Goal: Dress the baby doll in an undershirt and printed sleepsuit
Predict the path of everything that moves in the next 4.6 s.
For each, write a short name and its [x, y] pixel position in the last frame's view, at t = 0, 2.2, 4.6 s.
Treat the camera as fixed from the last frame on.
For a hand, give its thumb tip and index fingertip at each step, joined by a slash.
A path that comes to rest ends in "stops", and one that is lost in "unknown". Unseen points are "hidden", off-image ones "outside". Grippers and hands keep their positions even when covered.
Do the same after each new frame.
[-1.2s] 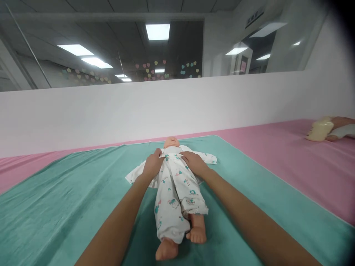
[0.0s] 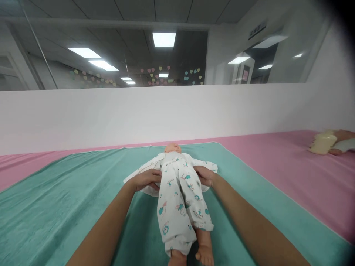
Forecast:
white printed baby pants: [181, 196] [178, 193] [172, 195]
left hand: [164, 181]/[167, 182] [160, 169]/[161, 165] [162, 172]/[160, 168]

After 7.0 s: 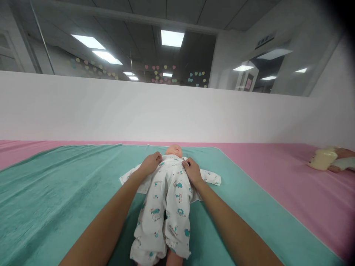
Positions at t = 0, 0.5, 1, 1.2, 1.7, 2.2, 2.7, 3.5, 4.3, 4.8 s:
white printed baby pants: [168, 199] [166, 198] [167, 197] [167, 197] [171, 199] [170, 200] [170, 202] [168, 208] [175, 204] [169, 213]
right hand: [184, 162]/[186, 166] [186, 165]/[188, 173] [187, 166]/[188, 174] [189, 168]/[189, 172] [149, 257]/[159, 252] outside/[154, 264] outside [172, 261]/[182, 257] outside outside

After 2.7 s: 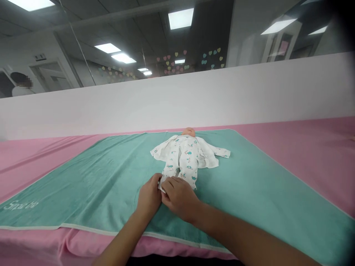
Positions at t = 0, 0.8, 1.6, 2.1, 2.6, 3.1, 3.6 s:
left hand: [158, 187]/[163, 181] [170, 196]/[176, 187] [184, 187]/[189, 175] [169, 197]/[180, 189] [173, 189]/[178, 180] [180, 185]/[186, 180] [170, 197]/[179, 191]
right hand: [165, 192]/[164, 191] [184, 183]/[190, 185] [197, 188]/[199, 191] [190, 201]/[195, 201] [184, 199]/[189, 200] [191, 191]/[191, 189] [183, 199]/[186, 200]

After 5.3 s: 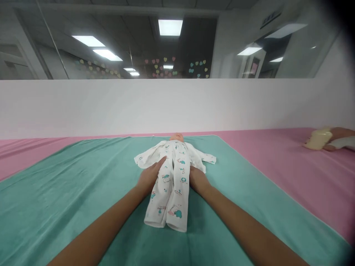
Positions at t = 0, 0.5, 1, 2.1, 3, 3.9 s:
right hand: [186, 174]/[183, 175] [185, 179]/[182, 179] [190, 179]/[189, 181] [200, 152]/[201, 155] [176, 144]/[175, 143] [173, 140]/[174, 140]

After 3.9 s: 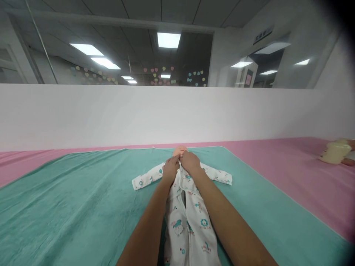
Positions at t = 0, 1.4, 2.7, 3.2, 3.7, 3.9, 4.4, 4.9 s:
left hand: [177, 163]/[180, 155] [178, 161]/[182, 159] [178, 162]/[182, 158] [178, 165]/[183, 160] [177, 163]/[181, 161] [178, 158]/[179, 161] [183, 156]/[179, 162] [184, 158]/[181, 163]

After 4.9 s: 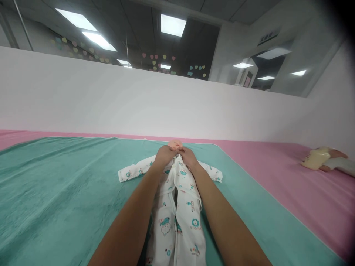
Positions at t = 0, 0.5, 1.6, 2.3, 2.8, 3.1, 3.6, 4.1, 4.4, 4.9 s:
left hand: [177, 153]/[173, 158] [174, 152]/[175, 154] [173, 151]/[174, 155] [175, 152]/[176, 155] [174, 152]/[175, 155] [171, 152]/[176, 153] [171, 163]/[175, 160] [173, 164]/[175, 165] [172, 159]/[172, 160] [175, 160]/[175, 161]
right hand: [177, 151]/[175, 152] [176, 152]/[175, 150] [178, 154]/[177, 151] [178, 153]/[179, 151] [178, 151]/[178, 151] [178, 150]/[180, 149] [177, 165]/[181, 162] [181, 163]/[181, 166] [181, 165]/[180, 166] [181, 162]/[179, 161]

